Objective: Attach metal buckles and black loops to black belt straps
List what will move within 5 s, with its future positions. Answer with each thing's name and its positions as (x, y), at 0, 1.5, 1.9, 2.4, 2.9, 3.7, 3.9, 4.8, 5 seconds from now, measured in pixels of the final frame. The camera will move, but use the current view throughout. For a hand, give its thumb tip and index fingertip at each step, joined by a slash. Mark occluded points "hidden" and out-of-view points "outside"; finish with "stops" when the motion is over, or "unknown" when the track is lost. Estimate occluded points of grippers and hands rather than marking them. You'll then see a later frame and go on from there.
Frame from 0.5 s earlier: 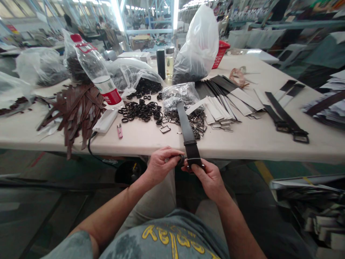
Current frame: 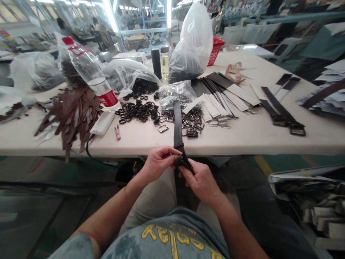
black belt strap with buckle: (178, 137) (184, 134) (182, 133) (182, 137) (174, 137) (169, 135) (171, 134) (169, 134) (172, 140)
left hand: (180, 157)/(180, 157) (182, 163)/(186, 161) (183, 156)/(179, 167) (171, 136)/(184, 144) (179, 149)/(183, 141) (179, 157)/(186, 152) (179, 159)/(188, 153) (187, 158)/(190, 156) (186, 163)/(191, 159)
right hand: (179, 166)/(178, 171) (186, 163)/(178, 162) (184, 159)/(178, 162) (187, 163)/(183, 170) (184, 161)/(184, 172) (182, 160)/(180, 169) (184, 160)/(180, 168) (182, 161)/(180, 167) (182, 164)/(177, 164)

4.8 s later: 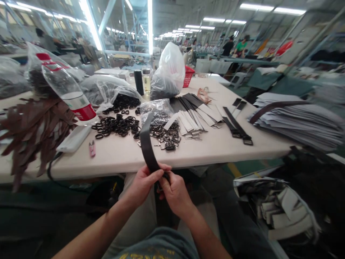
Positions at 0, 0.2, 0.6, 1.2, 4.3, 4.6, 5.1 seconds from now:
black belt strap with buckle: (147, 147) (150, 154) (177, 138) (234, 121) (246, 125) stops
left hand: (163, 171)/(167, 168) (163, 175)/(168, 171) (168, 182)/(176, 171) (178, 219)/(184, 211) unknown
right hand: (159, 174)/(158, 181) (158, 177)/(155, 178) (187, 155)/(188, 160) (236, 125)/(241, 124) unknown

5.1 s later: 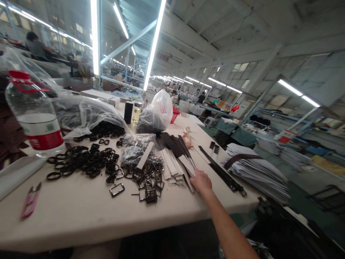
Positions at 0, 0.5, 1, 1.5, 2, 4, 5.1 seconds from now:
black belt strap: hidden hidden (152, 210) outside outside hidden outside
bunch of black and white straps: (182, 156) (180, 159) (187, 168) stops
right hand: (192, 178)/(195, 169) (193, 175)/(191, 175) outside outside outside unknown

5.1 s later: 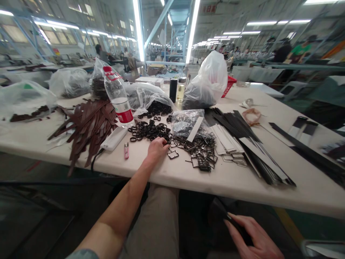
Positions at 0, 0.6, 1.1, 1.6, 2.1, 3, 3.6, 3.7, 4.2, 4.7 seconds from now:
black belt strap: (237, 227) (237, 224) (241, 228) (217, 235) (220, 241) (220, 234) (215, 238) (215, 235) (223, 234) (221, 229)
black loop: hidden (162, 139) (174, 159) (192, 206) (202, 219) (206, 222) hidden hidden hidden hidden
left hand: (167, 145)/(167, 146) (162, 138)/(162, 138) (172, 160)/(175, 163) (194, 206)/(187, 205) (201, 223)/(209, 212) (200, 216)/(202, 211) (206, 217)/(201, 195) (206, 215)/(200, 193) (194, 174)/(195, 173) (175, 176)/(174, 164)
right hand: (228, 224)/(228, 217) (226, 219)/(227, 214) (232, 222)/(231, 218) (216, 229)/(211, 227) (212, 232)/(209, 236) (220, 235)/(218, 237) (206, 236)/(208, 223) (207, 234)/(208, 221) (218, 231)/(217, 225) (214, 226)/(215, 219)

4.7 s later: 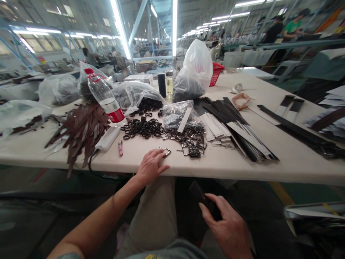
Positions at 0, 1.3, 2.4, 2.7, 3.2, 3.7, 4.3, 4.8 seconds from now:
black belt strap: (210, 205) (210, 211) (198, 230) (199, 241) (197, 198) (203, 210) (202, 213) (199, 209)
metal buckle: (166, 153) (193, 195) (189, 186) (184, 192) (193, 190) (195, 204) stops
left hand: (168, 166)/(167, 155) (186, 183)/(188, 185) (180, 179)/(181, 181) (177, 195)/(178, 190) (183, 184)/(190, 172) (194, 201)/(192, 191) (199, 206)/(192, 194) (192, 202)/(189, 194)
right hand: (204, 204)/(205, 198) (202, 204)/(198, 202) (194, 196)/(188, 195) (192, 197)/(184, 198) (197, 193)/(191, 190) (197, 208)/(192, 205) (190, 213)/(190, 216) (190, 209)/(192, 216)

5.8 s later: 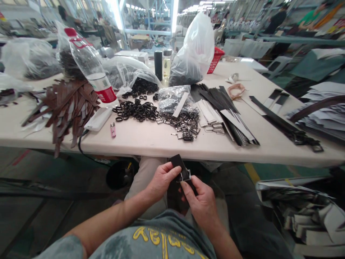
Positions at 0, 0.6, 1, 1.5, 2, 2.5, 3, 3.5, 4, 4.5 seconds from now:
black belt strap: (188, 183) (190, 182) (185, 189) (201, 188) (181, 136) (183, 134) (197, 130) (213, 134) (207, 138) (195, 137)
metal buckle: (185, 176) (187, 177) (174, 183) (168, 193) (174, 157) (184, 163) (192, 156) (211, 159) (207, 159) (193, 163)
black loop: hidden hidden hidden (190, 191) (177, 146) (183, 150) (195, 145) (214, 147) (207, 147) (194, 145)
black loop: hidden hidden hidden hidden hidden hidden hidden hidden (150, 115) (174, 146)
left hand: (183, 167)/(184, 170) (170, 161)/(187, 174) (174, 177)/(172, 177) (166, 194)/(169, 190) (175, 163)/(176, 163) (188, 169)/(188, 167) (193, 163)/(193, 164) (151, 120)/(155, 119) (153, 115)/(153, 118) (174, 146)/(170, 151)
right hand: (182, 182)/(182, 189) (183, 183)/(187, 195) (182, 188)/(181, 194) (197, 167)/(201, 173) (190, 165)/(188, 158) (186, 162)/(179, 159) (188, 156)/(187, 153) (206, 159)/(205, 158) (202, 159)/(200, 161) (190, 163)/(189, 165)

